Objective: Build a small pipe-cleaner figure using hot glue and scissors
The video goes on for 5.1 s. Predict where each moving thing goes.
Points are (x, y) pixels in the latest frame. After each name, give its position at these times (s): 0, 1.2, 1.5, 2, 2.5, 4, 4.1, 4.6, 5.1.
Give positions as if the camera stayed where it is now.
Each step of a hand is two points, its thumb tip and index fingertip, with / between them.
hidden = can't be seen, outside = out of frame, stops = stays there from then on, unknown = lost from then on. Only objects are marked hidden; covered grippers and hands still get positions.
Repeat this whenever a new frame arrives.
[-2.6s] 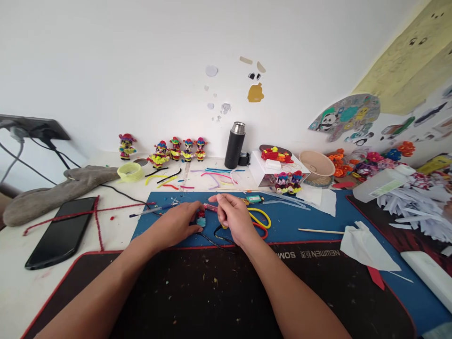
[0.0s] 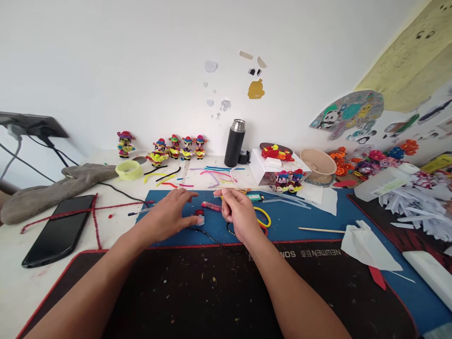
small red and light-blue pipe-cleaner figure: (199, 217) (201, 197) (201, 196) (203, 198) (203, 200) (203, 197) (202, 197) (201, 197) (188, 189)
left hand: (204, 217)/(199, 198) (201, 204)/(203, 188) (202, 204)/(204, 188) (203, 205)/(205, 190) (204, 206)/(207, 191) (202, 203)/(205, 188) (202, 202)/(204, 188) (203, 203)/(202, 191) (191, 199)/(195, 182)
right hand: (221, 186)/(214, 194) (213, 192)/(208, 200) (208, 197)/(208, 206) (206, 198)/(207, 206) (206, 198)/(207, 207) (204, 199)/(204, 206) (204, 200)/(204, 206) (206, 201)/(205, 206) (208, 198)/(204, 205)

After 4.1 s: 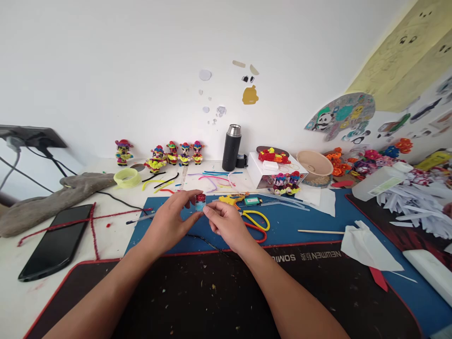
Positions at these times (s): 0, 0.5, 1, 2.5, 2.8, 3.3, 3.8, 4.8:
small red and light-blue pipe-cleaner figure: (200, 202) (199, 202) (186, 196) (196, 201) (200, 216) (204, 225) (202, 226) (196, 215)
left hand: (200, 208)/(202, 194) (201, 209)/(199, 197) (188, 205)/(192, 188) (198, 208)/(199, 192) (199, 222)/(205, 207) (206, 232)/(203, 222) (204, 231)/(200, 224) (197, 219)/(196, 211)
right hand: (202, 206)/(202, 211) (203, 206)/(203, 211) (206, 203)/(202, 211) (207, 201)/(203, 209) (214, 195)/(209, 202) (211, 197)/(208, 205) (211, 197)/(207, 205) (209, 199)/(206, 208)

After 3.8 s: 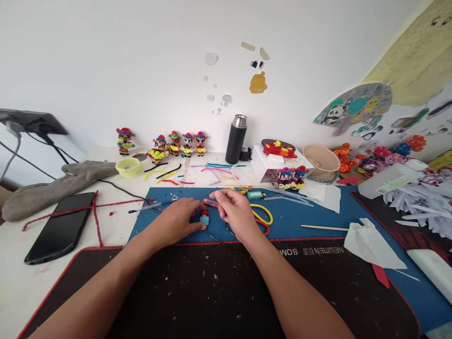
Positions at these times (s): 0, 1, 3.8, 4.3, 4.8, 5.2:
small red and light-blue pipe-cleaner figure: (204, 218) (197, 207) stops
left hand: (207, 223)/(202, 216) (199, 211)/(198, 203) unknown
right hand: (214, 189)/(210, 198) (213, 191)/(209, 200) (206, 198)/(204, 207) (209, 196)/(206, 205) (206, 199)/(203, 208) (205, 202)/(201, 209)

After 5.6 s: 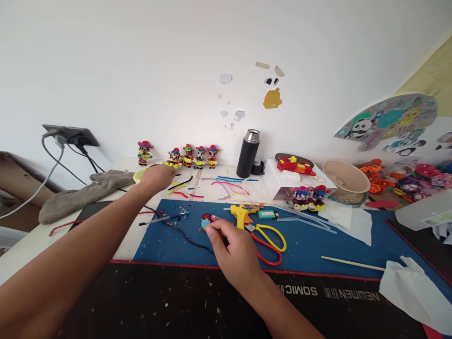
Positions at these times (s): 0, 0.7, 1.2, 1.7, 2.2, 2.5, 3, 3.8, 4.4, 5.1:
black pipe cleaner: (177, 175) (183, 166) (188, 224) (192, 232) (184, 230) (186, 233) (186, 239) stops
left hand: (176, 176)/(174, 178) (177, 170)/(177, 170) (193, 211)/(192, 211) (203, 224)/(205, 225) (195, 216)/(196, 217) (180, 203)/(179, 204) (204, 231)/(207, 230) (202, 231)/(203, 235) stops
right hand: (209, 227)/(204, 232) (206, 231)/(200, 235) (214, 219)/(210, 227) (210, 222)/(208, 224) (211, 221)/(213, 231) (214, 220)/(215, 229) (210, 225)/(210, 234) (209, 228)/(210, 237) (210, 224)/(209, 230) (212, 228)/(211, 235)

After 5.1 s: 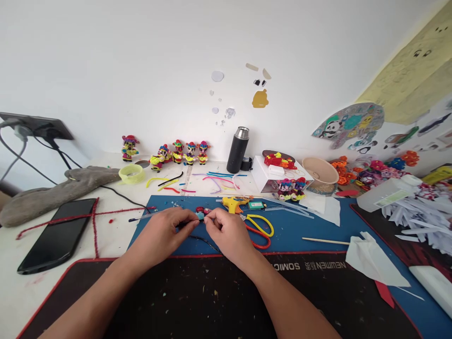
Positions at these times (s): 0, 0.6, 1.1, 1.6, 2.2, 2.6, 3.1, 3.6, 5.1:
black pipe cleaner: (188, 224) (186, 212) (184, 214) (182, 214) (182, 213) (182, 213) (182, 214) (184, 215) (186, 216)
scissors with red and yellow handles: (254, 228) (254, 228) (254, 228) (254, 228) (254, 228) (247, 238) (246, 232) (258, 243) (262, 272)
left hand: (198, 221)/(198, 226) (191, 210)/(191, 215) (192, 213)/(192, 218) (191, 213)/(191, 218) (190, 212)/(190, 216) (190, 212)/(190, 216) (189, 212)/(190, 217) (189, 213)/(191, 217) (193, 216)/(194, 219)
right hand: (207, 219)/(205, 225) (212, 216)/(210, 221) (224, 221)/(229, 218) (228, 222)/(227, 217) (232, 213)/(228, 212) (250, 221)/(250, 217) (253, 240)/(251, 226) (269, 260)/(263, 240) (275, 304)/(267, 295)

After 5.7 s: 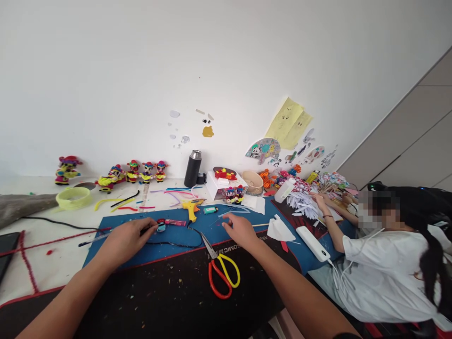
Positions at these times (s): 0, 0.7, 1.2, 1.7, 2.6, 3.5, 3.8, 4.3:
black pipe cleaner: (148, 228) (150, 229) (151, 231) (151, 231) (153, 230) (151, 229) (161, 233) (167, 244)
scissors with red and yellow handles: (218, 264) (218, 264) (218, 264) (218, 264) (218, 264) (217, 263) (220, 262) (224, 256)
left hand: (157, 226)/(155, 230) (159, 226)/(157, 231) (159, 227)/(156, 232) (161, 227)/(158, 232) (160, 227)/(159, 233) (158, 226)/(157, 232) (164, 231)/(164, 238) (175, 242)/(169, 252)
right hand: (224, 224)/(223, 218) (219, 216)/(219, 216) (224, 213)/(222, 214) (228, 215)/(229, 215) (226, 223)/(225, 225) (227, 281)/(219, 261) (221, 276)/(218, 260) (225, 257)/(220, 263)

